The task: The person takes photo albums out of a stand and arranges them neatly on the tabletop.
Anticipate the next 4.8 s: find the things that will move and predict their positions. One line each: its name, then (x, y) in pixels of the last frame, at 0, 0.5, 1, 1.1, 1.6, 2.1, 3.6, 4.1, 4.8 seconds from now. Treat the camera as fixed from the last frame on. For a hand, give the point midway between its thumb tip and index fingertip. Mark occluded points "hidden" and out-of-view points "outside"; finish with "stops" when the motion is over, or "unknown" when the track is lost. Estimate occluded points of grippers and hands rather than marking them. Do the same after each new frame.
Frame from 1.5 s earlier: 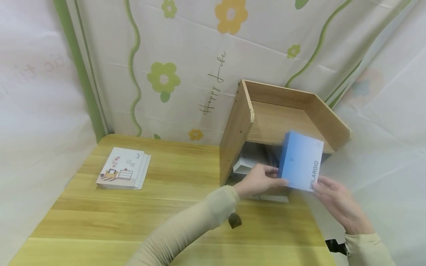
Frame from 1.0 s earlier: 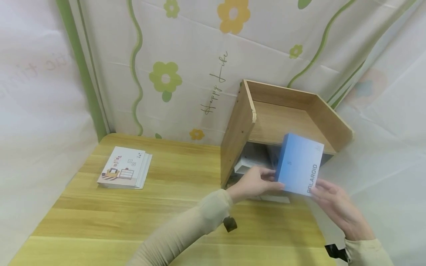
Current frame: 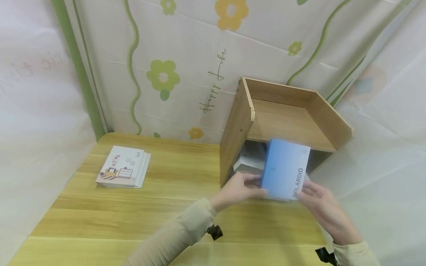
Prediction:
blue Polaroid photo album: (286, 170) (278, 175) (265, 177) (263, 177) (251, 177) (242, 176) (215, 175) (210, 175) (207, 175)
left hand: (266, 185) (256, 191) (244, 193) (242, 193) (230, 193) (221, 192) (196, 191) (192, 190) (191, 191)
right hand: (296, 188) (287, 196) (277, 197) (275, 197) (263, 196) (254, 196) (227, 193) (222, 192) (220, 192)

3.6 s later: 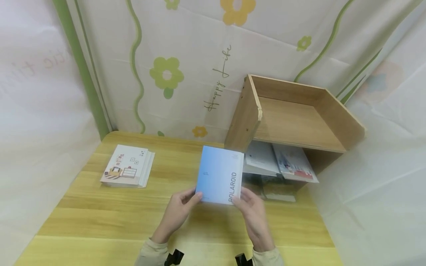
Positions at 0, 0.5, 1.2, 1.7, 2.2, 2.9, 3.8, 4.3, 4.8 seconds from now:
blue Polaroid photo album: (220, 176) (215, 176) (212, 176) (208, 176) (204, 177) (201, 178) (196, 179) (186, 177) (178, 174)
left hand: (201, 193) (197, 192) (195, 192) (190, 191) (188, 192) (183, 192) (178, 193) (171, 193) (160, 186)
right hand: (232, 195) (227, 193) (225, 193) (221, 193) (218, 194) (215, 195) (208, 195) (199, 192) (188, 190)

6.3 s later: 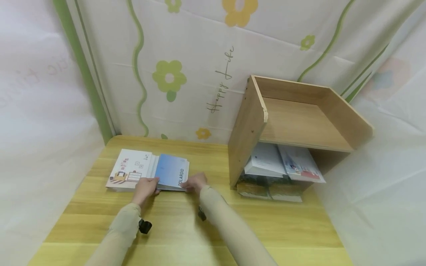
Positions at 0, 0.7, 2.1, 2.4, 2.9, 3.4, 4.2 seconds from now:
left hand: (157, 182) (155, 185) (159, 174) (168, 176) (187, 187) (197, 194) (220, 195)
right hand: (183, 187) (183, 186) (189, 183) (195, 184) (209, 187) (223, 193) (257, 195)

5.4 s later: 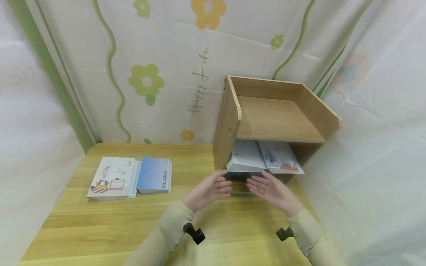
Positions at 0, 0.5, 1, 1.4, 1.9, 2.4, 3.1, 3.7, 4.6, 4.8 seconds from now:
left hand: (226, 174) (231, 171) (234, 162) (235, 160) (234, 161) (236, 165) stops

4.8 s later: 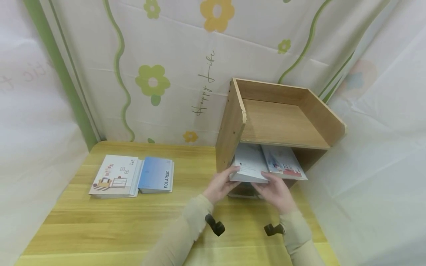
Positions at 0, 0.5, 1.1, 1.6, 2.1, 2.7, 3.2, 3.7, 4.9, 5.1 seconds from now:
white photo album with small text: (248, 163) (249, 165) (250, 166) (250, 167) (251, 169) (250, 170) (250, 173) (250, 175) (250, 178) (250, 178)
left hand: (240, 168) (241, 173) (241, 178) (241, 181) (241, 184) (240, 188) (237, 191) (235, 191) stops
right hand: (262, 172) (261, 175) (261, 177) (261, 180) (261, 182) (262, 187) (262, 199) (260, 195) (262, 199) (263, 198)

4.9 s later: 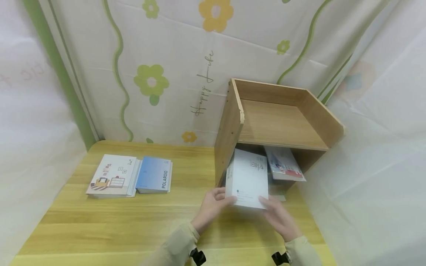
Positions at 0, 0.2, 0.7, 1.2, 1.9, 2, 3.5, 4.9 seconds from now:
white photo album with small text: (248, 179) (248, 179) (248, 179) (248, 183) (248, 192) (248, 193) (227, 208) (200, 202)
left hand: (233, 195) (233, 195) (233, 196) (232, 200) (231, 211) (231, 212) (207, 230) (178, 224)
right hand: (260, 200) (261, 199) (263, 201) (259, 201) (260, 210) (260, 211) (237, 231) (210, 221)

